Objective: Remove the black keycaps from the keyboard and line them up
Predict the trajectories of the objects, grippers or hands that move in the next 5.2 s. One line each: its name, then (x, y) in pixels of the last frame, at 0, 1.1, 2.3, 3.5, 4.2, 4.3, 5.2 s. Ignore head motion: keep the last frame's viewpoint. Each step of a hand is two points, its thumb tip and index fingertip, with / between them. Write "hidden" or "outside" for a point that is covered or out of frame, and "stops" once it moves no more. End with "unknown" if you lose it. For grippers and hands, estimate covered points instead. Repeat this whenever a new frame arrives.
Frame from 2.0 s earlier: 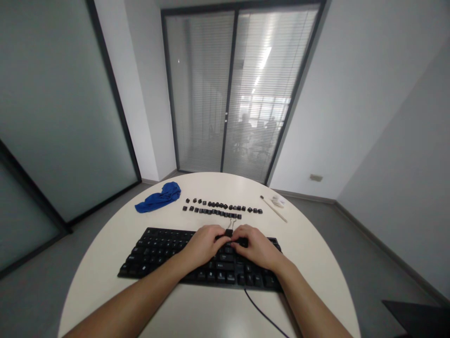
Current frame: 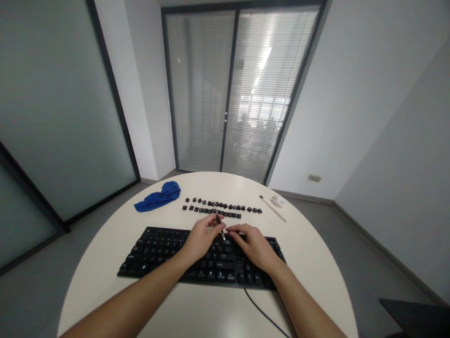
black binder clip: (219, 221) (222, 224) (224, 227) (227, 231) (231, 240) (227, 235) (224, 234)
left hand: (225, 224)/(225, 218) (228, 230)/(231, 227) (229, 232)/(232, 230) (232, 239)/(234, 240) (231, 248)/(234, 248) (231, 244)/(233, 244) (229, 241)/(232, 243)
right hand: (230, 233)/(224, 230) (232, 238)/(227, 237) (233, 237)/(225, 233) (234, 237)/(228, 236) (235, 236)/(229, 239) (235, 236)/(229, 238) (230, 245)/(225, 239)

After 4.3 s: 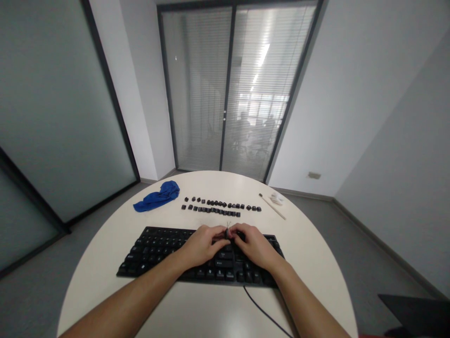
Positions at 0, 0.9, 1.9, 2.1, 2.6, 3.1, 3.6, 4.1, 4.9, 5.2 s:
black binder clip: (226, 233) (223, 233) (212, 217) (212, 216) (214, 217) (215, 220) stops
wide black keycap: hidden hidden (228, 232) (229, 233) (249, 219) (250, 222) (245, 215) stops
left hand: (230, 242)/(232, 243) (228, 239)/(231, 241) (221, 218)/(221, 218) (221, 215)/(220, 217) (222, 220)/(221, 220) (223, 225)/(223, 225) stops
right hand: (234, 234)/(228, 236) (229, 243)/(224, 237) (230, 234)/(226, 231) (231, 233)/(227, 231) (251, 223)/(248, 218) (255, 223)/(252, 218) (250, 217)/(247, 212) (250, 216)/(248, 210) (249, 218)/(248, 211) (252, 220)/(255, 217)

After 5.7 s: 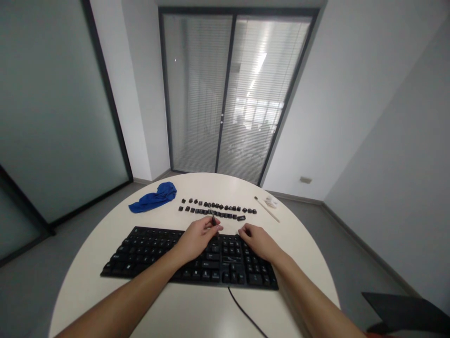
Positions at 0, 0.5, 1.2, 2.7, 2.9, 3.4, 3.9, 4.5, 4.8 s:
black binder clip: (213, 222) (217, 224) (223, 227) (222, 226) (223, 225) (207, 219) (213, 224) (223, 233) (220, 232)
left hand: (222, 226)/(221, 227) (225, 230)/(226, 232) (229, 235)/(230, 236) (221, 230)/(219, 220) (221, 230)/(220, 218) (217, 220)/(212, 218) (221, 227)/(220, 228) (231, 239)/(225, 244) (227, 237)/(227, 241)
right hand: (239, 230)/(242, 238) (236, 229)/(237, 234) (236, 229)/(236, 234) (236, 227)/(234, 220) (235, 228)/(232, 224) (229, 234)/(222, 231) (229, 236)/(222, 235) (230, 239)/(225, 238) (229, 245)/(224, 240)

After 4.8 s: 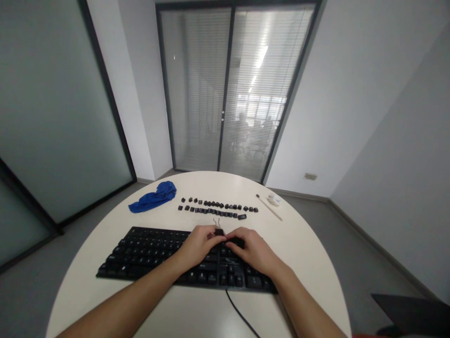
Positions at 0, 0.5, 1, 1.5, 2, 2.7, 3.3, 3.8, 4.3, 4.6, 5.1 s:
small black keycap: hidden hidden hidden (231, 233) (258, 218) (251, 216) stops
right hand: (229, 245)/(223, 240) (226, 242)/(223, 234) (228, 238)/(223, 232) (231, 235)/(229, 234) (261, 218)/(257, 215) (254, 216)/(250, 214) (254, 213)/(250, 212) (240, 218)/(236, 223) (235, 222)/(232, 228) stops

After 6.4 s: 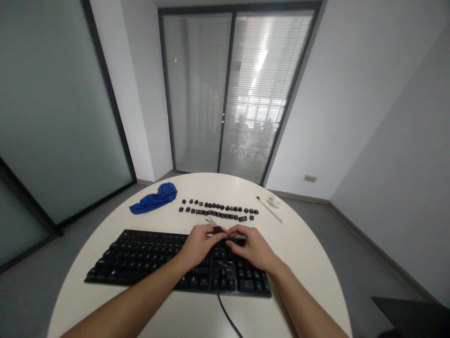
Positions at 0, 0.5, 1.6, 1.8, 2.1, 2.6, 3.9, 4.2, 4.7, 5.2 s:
black binder clip: (218, 229) (220, 235) (224, 253) (224, 255) (226, 248) (220, 238) (219, 227) (223, 230) (224, 235) (225, 236)
small black keycap: hidden hidden (230, 238) (234, 232) (257, 218) stops
left hand: (226, 233)/(230, 234) (227, 238)/(231, 236) (225, 250)/(237, 251) (225, 253)/(237, 254) (230, 251)/(236, 248) (229, 240)/(231, 243) (228, 234)/(228, 237) (230, 237)/(228, 241) (230, 240)/(227, 247) (231, 241)/(231, 247)
right hand: (229, 243)/(226, 237) (230, 239)/(225, 235) (234, 241)/(229, 237) (235, 236)/(232, 230) (258, 217)/(256, 213) (260, 217)/(257, 214) (236, 221)/(231, 224) (234, 222)/(230, 226) (234, 237)/(229, 238) (230, 248)/(230, 244)

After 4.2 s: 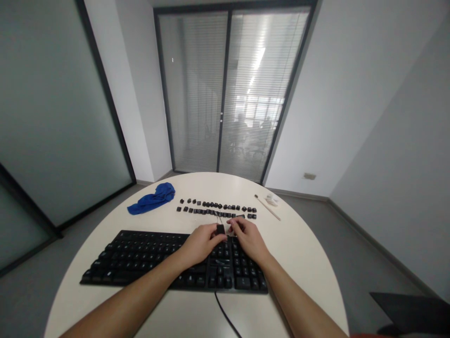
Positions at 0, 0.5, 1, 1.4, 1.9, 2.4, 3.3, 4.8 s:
black binder clip: (220, 229) (222, 234) (223, 235) (219, 232) (218, 233) (220, 240) (225, 249) (212, 225)
small black keycap: hidden hidden hidden hidden hidden (230, 235) (242, 219) hidden
left hand: (228, 235)/(226, 240) (228, 239)/(225, 245) (228, 240)/(228, 246) (226, 236)/(227, 241) (226, 236)/(229, 237) (228, 242)/(232, 241) (224, 246)/(236, 246) (219, 230)/(221, 236)
right hand: (232, 221)/(228, 225) (231, 235)/(227, 237) (228, 247)/(227, 243) (228, 244)/(227, 241) (228, 241)/(225, 236) (230, 233)/(225, 234) (244, 220)/(241, 215) (248, 217)/(244, 219)

